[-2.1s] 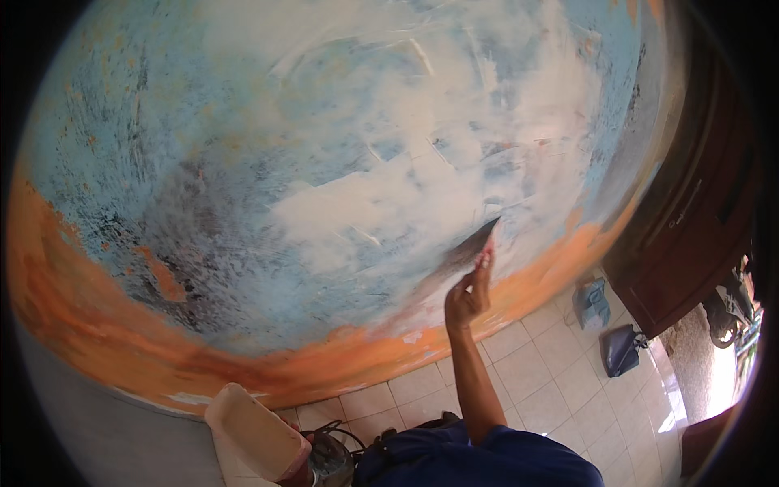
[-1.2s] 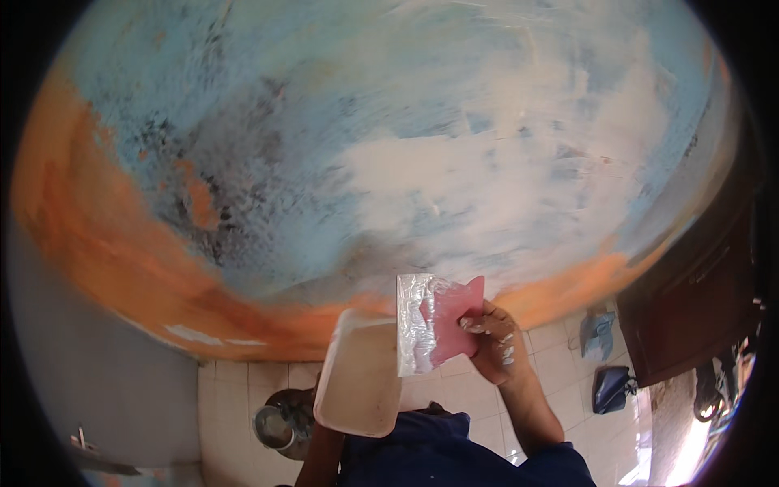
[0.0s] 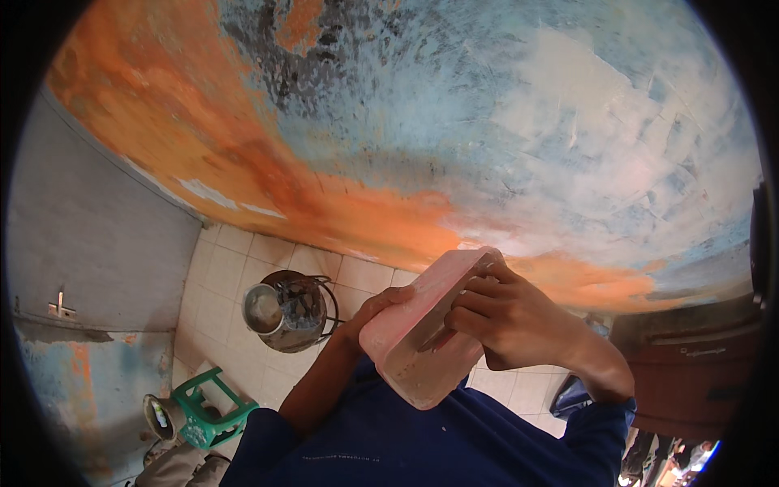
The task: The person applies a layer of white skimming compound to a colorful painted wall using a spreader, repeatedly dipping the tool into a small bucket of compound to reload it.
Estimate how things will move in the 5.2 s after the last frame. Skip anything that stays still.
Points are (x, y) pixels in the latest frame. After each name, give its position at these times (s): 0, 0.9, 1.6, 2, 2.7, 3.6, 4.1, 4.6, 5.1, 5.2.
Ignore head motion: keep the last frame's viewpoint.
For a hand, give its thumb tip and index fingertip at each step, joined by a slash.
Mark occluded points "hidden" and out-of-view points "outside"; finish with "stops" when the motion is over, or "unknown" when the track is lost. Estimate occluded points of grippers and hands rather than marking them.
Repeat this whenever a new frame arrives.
red plastic spreader: (436, 337) (441, 363) (485, 307) (592, 236) (660, 173) (679, 233) (616, 154) (578, 142) (598, 152) (557, 147)
pink rectangular tub of compound: (426, 326) (430, 334) (427, 310) (383, 288) (353, 274) (372, 272) (361, 271) (351, 259) (339, 256) (339, 255)
left hand: (404, 289)/(436, 297) (416, 295)/(441, 308) (392, 277)/(424, 286) (345, 275)/(385, 280) (330, 268)/(378, 291) (334, 273)/(389, 286) (325, 274)/(383, 283) (311, 264)/(371, 273) (302, 258)/(362, 267) (305, 257)/(360, 265)
right hand: (479, 337)/(467, 329) (459, 361)/(461, 353) (508, 299)/(513, 291) (605, 270)/(613, 257) (632, 178)/(660, 173) (657, 233)/(684, 225) (598, 188)/(632, 167) (548, 173)/(578, 152) (562, 170)/(593, 154) (530, 178)/(563, 157)

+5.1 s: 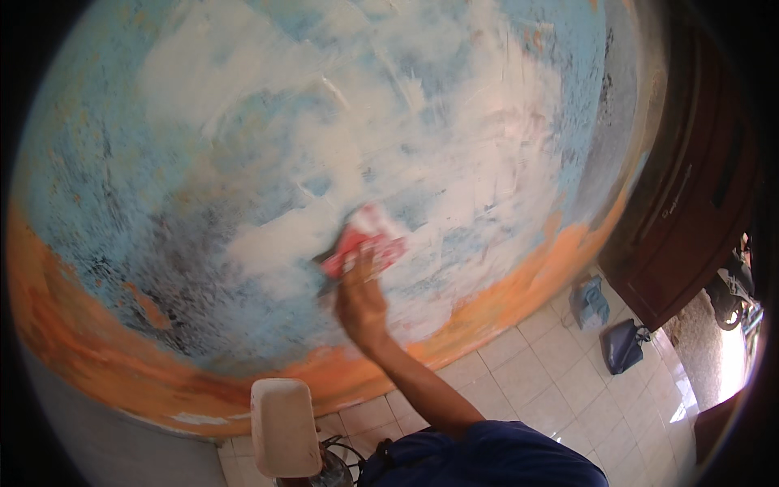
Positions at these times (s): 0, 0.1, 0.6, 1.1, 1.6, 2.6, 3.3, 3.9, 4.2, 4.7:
red plastic spreader: (365, 243) (330, 275) (337, 272) (385, 236) (409, 260) (249, 190) (201, 224) (159, 276) (181, 220) (198, 199)
pink rectangular tub of compound: (286, 427) (286, 427) (280, 430) (275, 434) (275, 429) (254, 431) (248, 434) (243, 436) (249, 435) (251, 449)
left hand: (263, 440)/(306, 426) (265, 439)/(306, 425) (261, 443)/(299, 428) (253, 445)/(291, 427) (251, 438)/(289, 423) (233, 433)/(264, 422) (233, 433)/(260, 423) (231, 440)/(255, 430) (231, 447)/(254, 438) (234, 460)/(254, 451)
right hand: (353, 282)/(355, 255) (336, 309)/(331, 284) (331, 308)/(327, 285) (367, 271)/(371, 247) (435, 282)/(437, 270) (242, 236)/(253, 185) (211, 270)/(196, 226) (161, 291)/(175, 285) (193, 223)/(211, 227) (191, 210)/(205, 198)

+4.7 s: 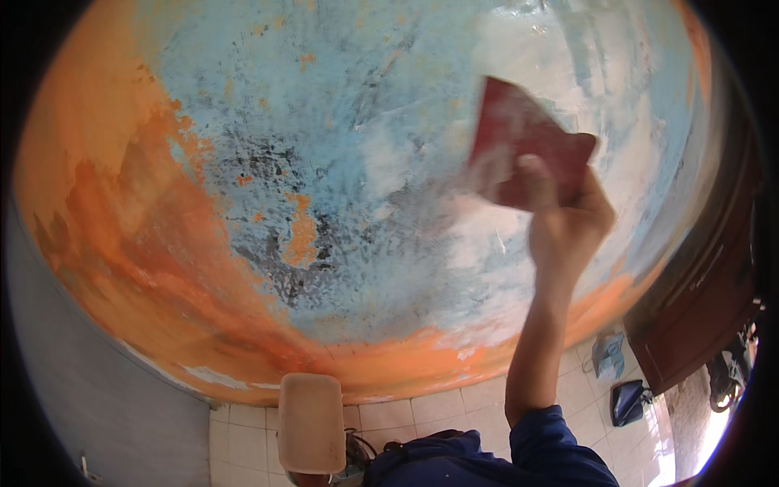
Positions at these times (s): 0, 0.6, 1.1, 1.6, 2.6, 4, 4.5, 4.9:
red plastic spreader: (523, 149) (525, 260) (511, 370) (489, 442) (434, 428) (455, 390) (455, 382) (459, 358)
pink rectangular tub of compound: (312, 424) (351, 404) (420, 409) (464, 440) (430, 434) (401, 417) (395, 414) (368, 406)
left hand: (286, 433)/(315, 425) (311, 407)/(333, 397) (398, 397)/(411, 394) (436, 417)/(461, 417) (409, 407)/(437, 409) (369, 403)/(396, 397) (365, 400)/(393, 399) (357, 402)/(386, 405)
right hand: (517, 154)/(525, 151) (541, 275)/(542, 271) (523, 389)/(520, 381) (509, 431)/(503, 426) (459, 415)/(442, 408) (469, 398)/(464, 386) (461, 393)/(458, 382) (465, 371)/(464, 364)

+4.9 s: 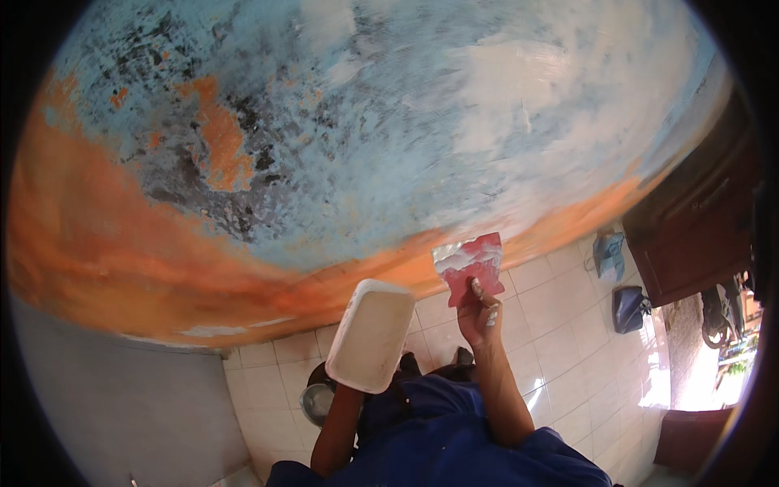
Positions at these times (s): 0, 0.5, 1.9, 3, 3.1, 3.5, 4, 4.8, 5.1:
red plastic spreader: (470, 267) (411, 250) (360, 270) (451, 241) (417, 245) (456, 274) (360, 289) (371, 301) (398, 258)
pink rectangular tub of compound: (370, 336) (313, 370) (288, 380) (287, 384) (284, 382) (282, 377) (276, 379) (283, 377) (295, 379)
left hand: (357, 335)/(391, 331) (296, 372)/(333, 353) (276, 385)/(306, 363) (274, 388)/(300, 364) (274, 386)/(300, 362) (275, 380)/(303, 356) (265, 393)/(291, 361) (274, 385)/(304, 358) (286, 384)/(317, 360)
right hand: (478, 284)/(476, 275) (392, 265)/(414, 247) (355, 286)/(366, 264) (433, 259)/(450, 242) (395, 264)/(410, 246) (443, 289)/(458, 269) (356, 314)/(361, 293) (390, 309)/(387, 295) (414, 261)/(419, 258)

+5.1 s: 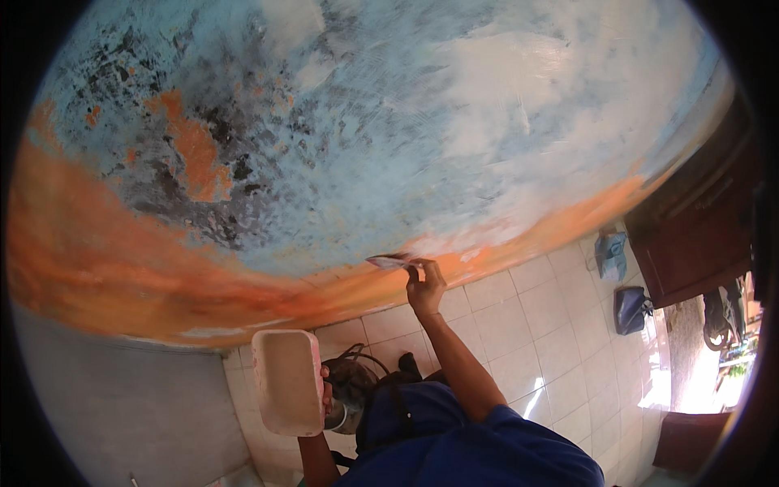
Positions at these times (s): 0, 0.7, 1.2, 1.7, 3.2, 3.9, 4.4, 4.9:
red plastic spreader: (394, 261) (409, 293) (457, 267) (451, 282) (396, 321) (361, 361) (382, 374) (388, 388)
pink rectangular tub of compound: (288, 382) (288, 412) (297, 408) (308, 394) (341, 370) (365, 365) (374, 372) (391, 368)
left hand: (279, 387)/(311, 364) (280, 415)/(304, 392) (286, 408)/(317, 388) (296, 395)/(331, 377) (313, 372)/(322, 358) (330, 350)/(358, 343) (342, 352)/(370, 345) (365, 348)/(386, 344)
right hand: (411, 263)/(416, 261) (416, 289)/(420, 288) (466, 276)/(471, 274) (459, 293)/(464, 294) (424, 321)/(414, 315) (384, 360)/(379, 353) (407, 366)/(389, 363) (411, 377)/(398, 376)

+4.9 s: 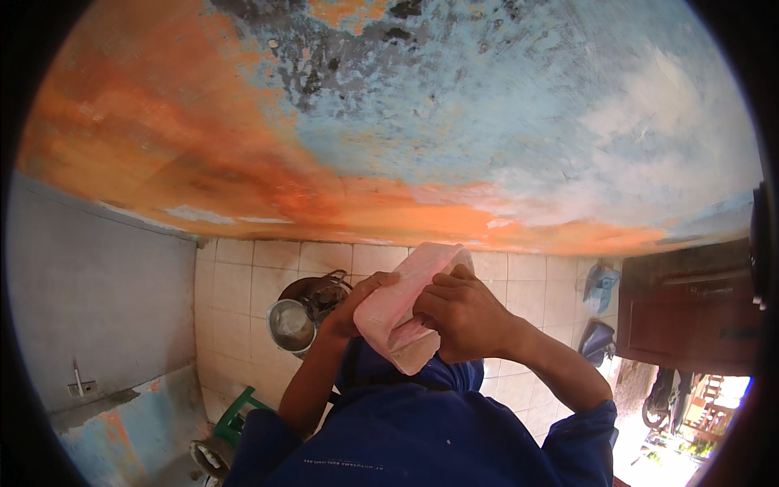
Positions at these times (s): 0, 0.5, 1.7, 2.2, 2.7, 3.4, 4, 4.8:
red plastic spreader: (411, 329) (453, 276) (473, 247) (445, 199) (478, 236) (477, 237) (483, 241) (503, 217)
pink rectangular tub of compound: (408, 307) (409, 277) (365, 261) (315, 270) (297, 268) (278, 270) (261, 280) (276, 276)
left hand: (389, 276)/(408, 279) (377, 253)/(410, 253) (335, 264)/(350, 252) (288, 272)/(327, 264) (267, 279)/(318, 258) (254, 279)/(303, 262) (245, 293)/(287, 268) (250, 284)/(299, 261)
right hand: (438, 323)/(429, 318) (477, 267)/(476, 252) (472, 264)/(474, 257) (415, 205)/(441, 196) (449, 249)/(470, 235) (452, 248)/(469, 235) (467, 257)/(485, 243) (477, 228)/(496, 218)

